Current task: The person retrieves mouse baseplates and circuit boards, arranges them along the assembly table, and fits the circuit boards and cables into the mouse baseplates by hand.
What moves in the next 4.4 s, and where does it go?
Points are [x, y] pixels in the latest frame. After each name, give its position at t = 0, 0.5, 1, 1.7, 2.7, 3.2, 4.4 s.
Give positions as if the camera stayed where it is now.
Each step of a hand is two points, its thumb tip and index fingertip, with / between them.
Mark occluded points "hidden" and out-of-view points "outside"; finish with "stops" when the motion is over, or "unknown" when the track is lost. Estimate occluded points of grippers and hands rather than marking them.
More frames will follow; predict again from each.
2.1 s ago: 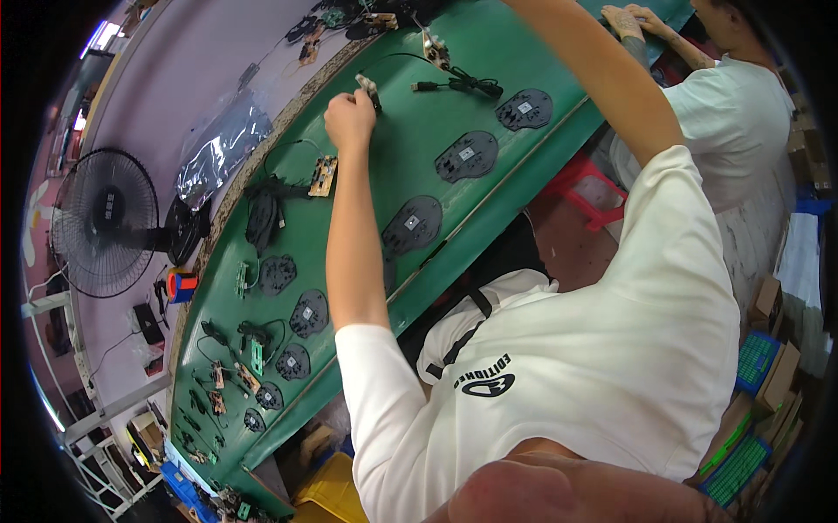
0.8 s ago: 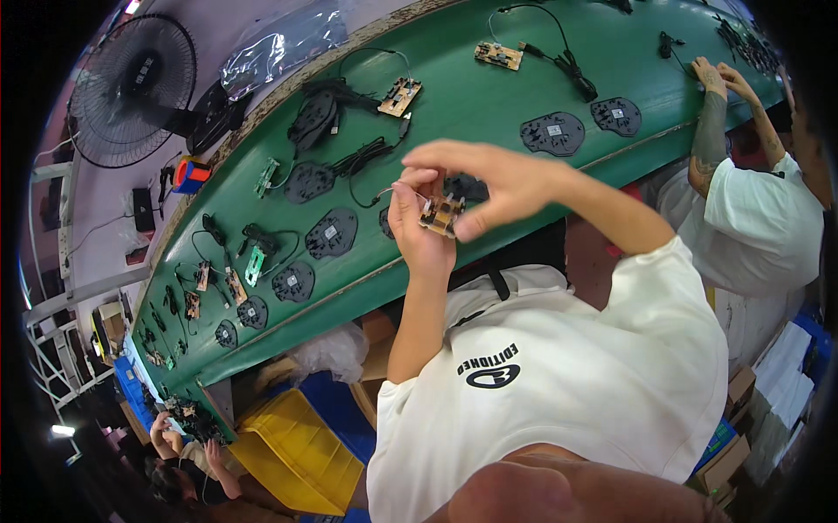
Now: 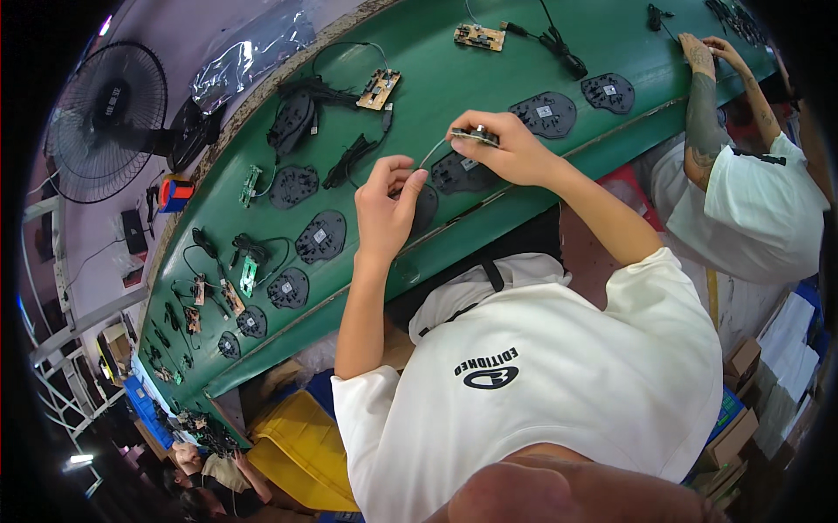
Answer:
tan circuit board with black USB cable: [475, 135] [464, 138] [463, 137] [459, 136] [447, 141] [437, 140] [463, 168]
black mouse baseplate: [462, 173] [462, 173] [462, 173] [462, 173] [462, 173] [462, 173] [481, 174]
left hand: [421, 173]/[418, 164] [425, 192]/[433, 181] [417, 201]/[438, 184] [418, 196]/[436, 179] [441, 182]/[438, 173] [445, 180]/[446, 166] [449, 177]/[458, 152]
right hand: [455, 147]/[451, 140] [445, 145]/[448, 136] [443, 144]/[449, 133] [442, 144]/[449, 134] [462, 141]/[458, 131] [451, 142]/[440, 132] [484, 182]/[468, 155]

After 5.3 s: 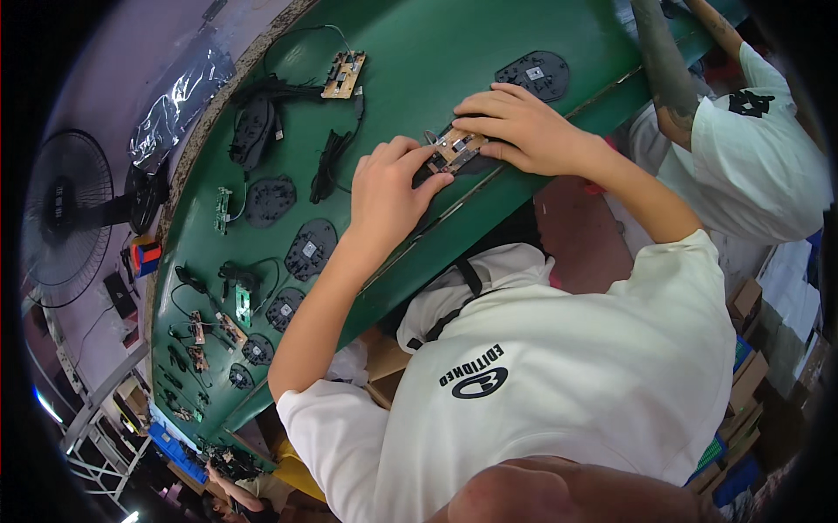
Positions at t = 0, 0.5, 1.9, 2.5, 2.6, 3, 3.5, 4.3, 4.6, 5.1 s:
tan circuit board with black USB cable: [454, 149] [457, 148] [469, 145] [471, 144] [471, 144] [474, 145] [473, 144] [477, 148] [482, 147] [491, 123]
black mouse baseplate: [471, 161] [476, 160] [490, 155] [493, 158] [493, 158] [496, 160] [492, 160] [498, 160] [497, 165] [505, 132]
left hand: [447, 179]/[431, 149] [449, 177]/[434, 149] [460, 174]/[446, 148] [464, 170]/[450, 145] [464, 170]/[450, 145] [466, 171]/[451, 145] [466, 173]/[453, 146] [469, 174]/[453, 147] [465, 173]/[456, 143] [383, 271]/[370, 246]
right hand: [483, 152]/[458, 127] [487, 146]/[465, 130] [491, 147]/[478, 125] [490, 134]/[487, 125] [490, 135]/[488, 126] [493, 133]/[490, 121] [503, 144]/[482, 125] [501, 139]/[488, 121] [506, 150]/[491, 130] [515, 130]/[506, 101]

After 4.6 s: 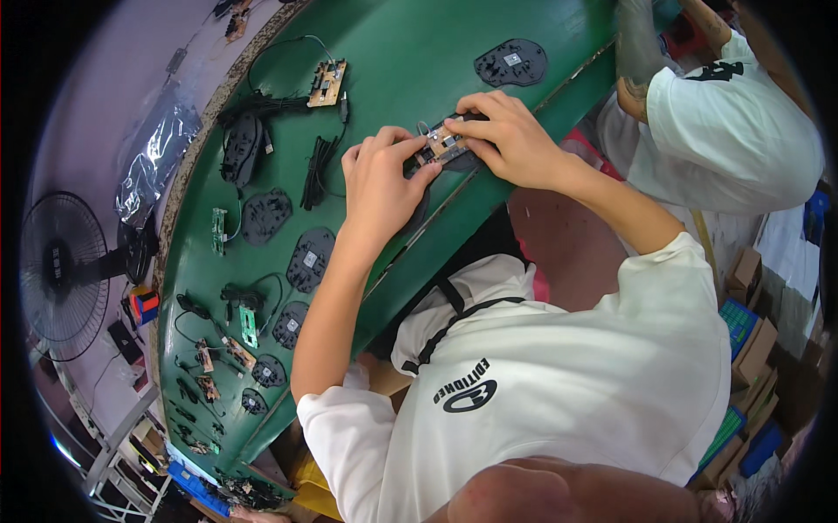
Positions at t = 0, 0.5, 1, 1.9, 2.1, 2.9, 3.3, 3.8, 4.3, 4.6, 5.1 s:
tan circuit board with black USB cable: [445, 143] [449, 119] [469, 102] stops
black mouse baseplate: [461, 156] [462, 123] [482, 107] stops
black mouse baseplate: [266, 216] [266, 216] [266, 216] [280, 333] [255, 386] [262, 409] [249, 415] stops
left hand: [434, 169]/[422, 144] [371, 269]/[355, 246] [273, 387]/[259, 395] [278, 379]/[244, 376] [256, 393]/[243, 393] [253, 414]/[256, 424] [263, 394]/[253, 395] [289, 388]/[281, 388] [251, 403]/[245, 401] [252, 399]/[246, 397] [249, 406]/[245, 405]
right hand: [469, 142]/[451, 126] [472, 121]/[459, 97] [371, 233]/[350, 228] [290, 307]/[250, 326] [268, 351]/[225, 351] [236, 61]/[239, 58] [237, 233]/[232, 233] [308, 383]/[298, 377] [339, 360]/[334, 354] stops

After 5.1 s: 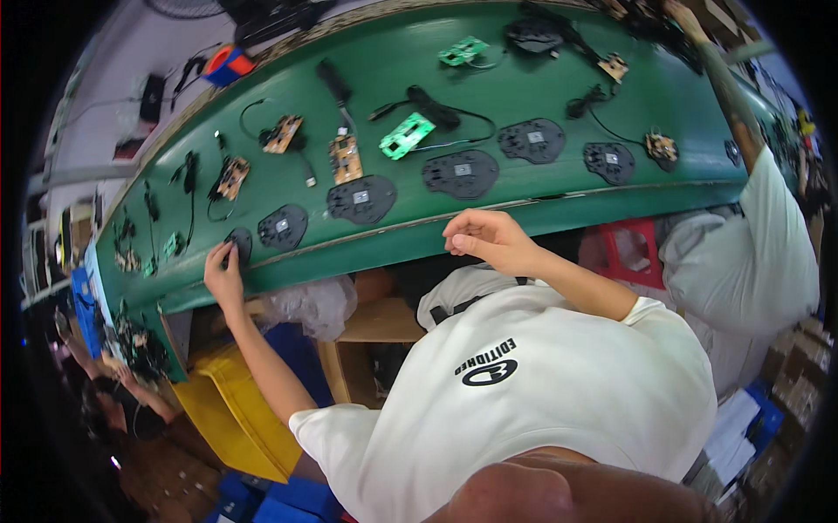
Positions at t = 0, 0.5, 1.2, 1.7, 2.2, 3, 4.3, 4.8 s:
green circuit board with black cable: [407, 135] [407, 135] [412, 114] [391, 41] [428, 38] stops
black mouse shell: [533, 35] [533, 35] [533, 35] [533, 35] [533, 35] [551, 12] [342, 24] [342, 24]
tan circuit board with multicolored wires and cable: hidden hidden hidden hidden hidden [500, 280] [460, 273] [515, 232]
left hand: [233, 247]/[227, 243] [218, 240]/[208, 236] [420, 118]/[420, 95] [404, 47]/[388, 24] outside [367, 411]/[382, 400] [395, 275]/[430, 271] [460, 213]/[463, 204]
right hand: [455, 240]/[446, 237] [518, 182]/[516, 164] [595, 57]/[614, 42] outside unknown

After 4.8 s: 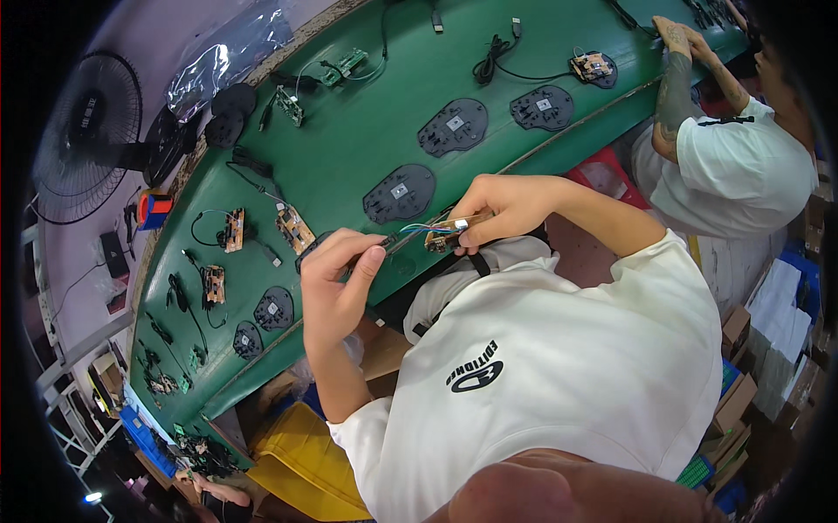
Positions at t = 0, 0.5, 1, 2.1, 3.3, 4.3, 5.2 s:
tan circuit board with multicolored wires and cable: [444, 235] [458, 254] [439, 259] [418, 256] [426, 256] [392, 172] [392, 178]
left hand: [381, 247]/[382, 237] [406, 273]/[404, 261] [374, 243]/[372, 237] [363, 234]/[359, 230] [372, 253]/[370, 246] [364, 238]/[371, 219] [353, 244]/[363, 227]
right hand: [464, 244]/[459, 246] [468, 250]/[457, 249] [467, 256]/[448, 241] [440, 252]/[405, 245] [447, 273]/[409, 245] [387, 174]/[377, 169] [380, 182]/[379, 178]

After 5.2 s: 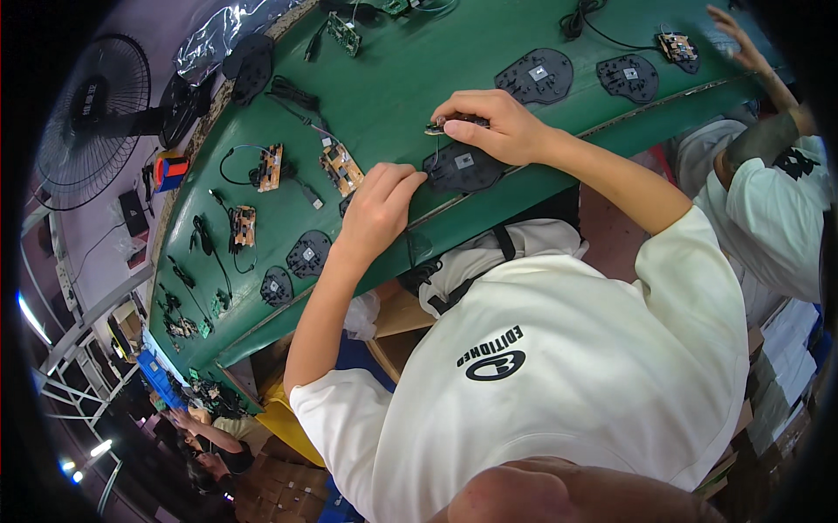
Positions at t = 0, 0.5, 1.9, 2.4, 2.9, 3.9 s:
tan circuit board with multicolored wires and cable: [457, 124] [460, 138] [459, 125] [470, 136] [471, 136] [426, 136]
black mouse baseplate: [463, 167] [463, 167] [463, 167] [463, 167] [463, 167] [484, 182]
left hand: [405, 191]/[419, 173] [414, 204]/[431, 182] [433, 194]/[434, 184] [425, 197]/[438, 183] [438, 197]/[438, 194] [444, 187]/[454, 166]
right hand: [447, 127]/[442, 122] [455, 143]/[444, 128] [443, 133]/[449, 122] [457, 147]/[461, 132] [454, 147]/[462, 128] [418, 136]/[428, 113]

